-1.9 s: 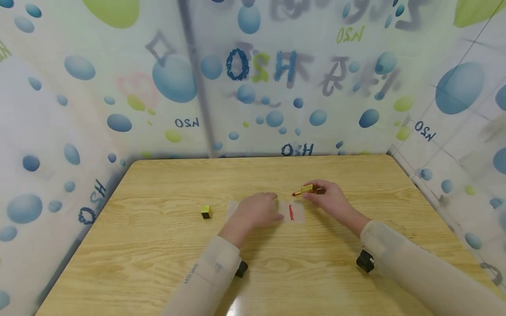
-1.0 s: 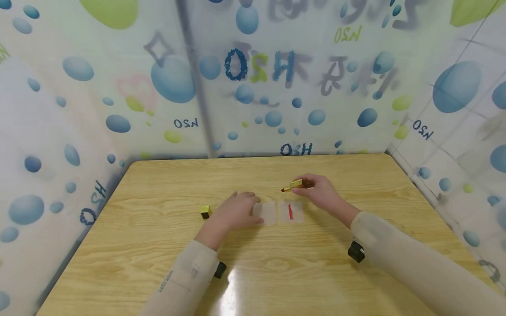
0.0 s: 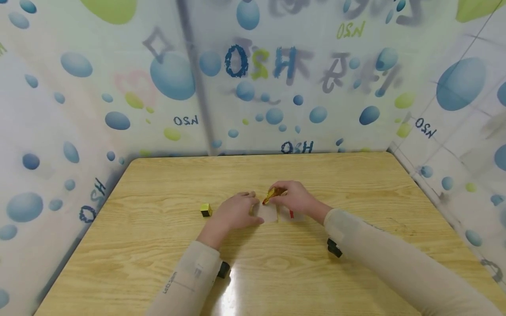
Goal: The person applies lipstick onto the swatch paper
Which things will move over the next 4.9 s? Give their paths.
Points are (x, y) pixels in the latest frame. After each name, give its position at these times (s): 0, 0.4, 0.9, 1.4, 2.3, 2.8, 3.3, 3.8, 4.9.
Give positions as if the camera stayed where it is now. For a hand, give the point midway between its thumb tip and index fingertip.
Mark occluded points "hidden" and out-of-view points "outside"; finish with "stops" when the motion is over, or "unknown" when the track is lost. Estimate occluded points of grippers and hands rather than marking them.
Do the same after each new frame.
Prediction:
gold lipstick tube with red tip: (273, 193) (273, 194) (273, 195) (273, 197) (275, 203) (277, 208) (277, 209) (274, 202) (277, 191)
right hand: (265, 196) (264, 198) (265, 198) (265, 200) (267, 207) (268, 212) (268, 214) (265, 207) (268, 194)

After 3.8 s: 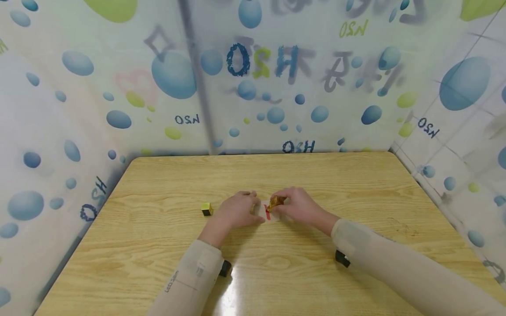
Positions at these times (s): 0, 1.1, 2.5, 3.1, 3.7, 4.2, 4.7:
gold lipstick tube with red tip: (275, 202) (278, 191) (278, 185) (270, 185) (260, 185) (249, 190) (244, 195)
left hand: (258, 211) (258, 209) (244, 198) (235, 199) (227, 205) (225, 211) (227, 212)
right hand: (266, 206) (269, 194) (269, 188) (262, 188) (251, 188) (240, 194) (237, 200)

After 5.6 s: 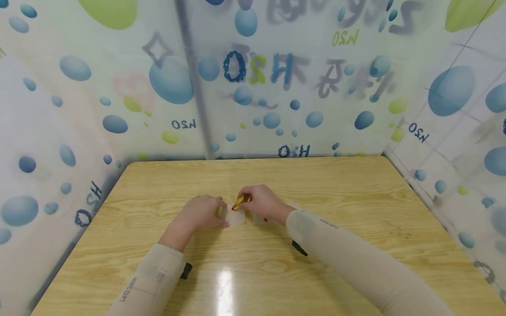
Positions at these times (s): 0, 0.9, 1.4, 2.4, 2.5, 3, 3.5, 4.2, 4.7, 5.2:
gold lipstick tube with red tip: (241, 200) (243, 208) (242, 211) (241, 201) (241, 201) (239, 204) (241, 211) (242, 202) (252, 188) (266, 185)
left hand: (224, 217) (223, 217) (223, 217) (223, 216) (223, 217) (223, 217) (223, 216) (223, 217) (218, 206) (207, 195)
right hand: (233, 204) (235, 212) (235, 215) (232, 204) (232, 204) (231, 207) (233, 216) (235, 205) (242, 192) (258, 187)

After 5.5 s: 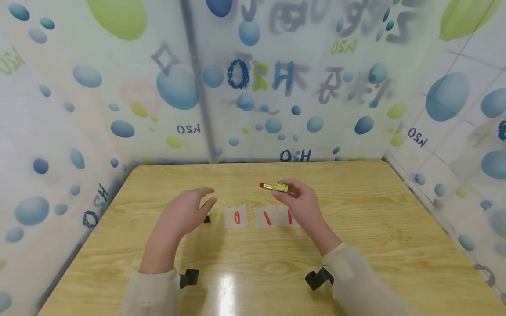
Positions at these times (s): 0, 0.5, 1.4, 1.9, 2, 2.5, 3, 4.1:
gold lipstick tube with red tip: (278, 187) (285, 190) (274, 203) (278, 215) (279, 217) (278, 221) (277, 213) (282, 214)
left hand: (211, 196) (208, 204) (265, 201) (278, 207) (279, 208) (277, 208) (274, 205) (276, 202)
right hand: (270, 188) (278, 192) (269, 205) (274, 208) (274, 208) (272, 213) stops

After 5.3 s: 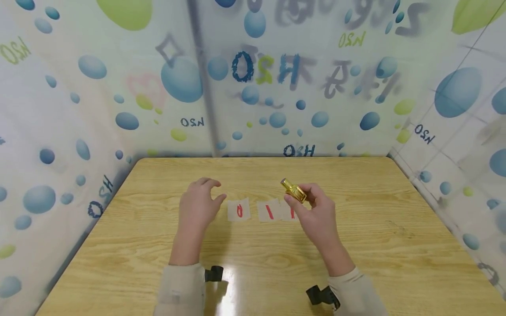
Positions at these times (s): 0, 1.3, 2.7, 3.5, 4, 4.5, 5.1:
gold lipstick tube with red tip: (295, 191) (289, 197) (291, 194) (291, 193) (289, 196) stops
square gold lipstick cap: hidden (209, 207) (230, 188) (256, 188) (264, 193) (269, 195) (270, 198)
left hand: (218, 191) (206, 209) (227, 189) (251, 189) (259, 191) (264, 194) (263, 197)
right hand: (285, 194) (279, 199) (280, 198) (281, 196) (278, 199) (276, 201) (274, 202)

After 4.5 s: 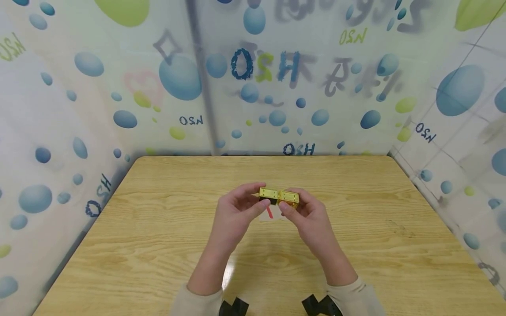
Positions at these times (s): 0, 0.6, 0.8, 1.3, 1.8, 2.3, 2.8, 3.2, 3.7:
gold lipstick tube with red tip: (289, 197) (288, 199) (286, 199) (283, 200) (283, 200) (282, 203) (277, 204) (284, 201) (295, 195)
square gold lipstick cap: (269, 195) (269, 198) (266, 198) (264, 198) (264, 197) (266, 196) (268, 195) (276, 196) (289, 189)
left hand: (263, 194) (262, 197) (261, 196) (258, 196) (259, 195) (262, 194) (266, 194) (261, 190) (242, 182)
right hand: (276, 200) (273, 202) (271, 202) (268, 203) (268, 201) (266, 205) (263, 208) (271, 205) (283, 198)

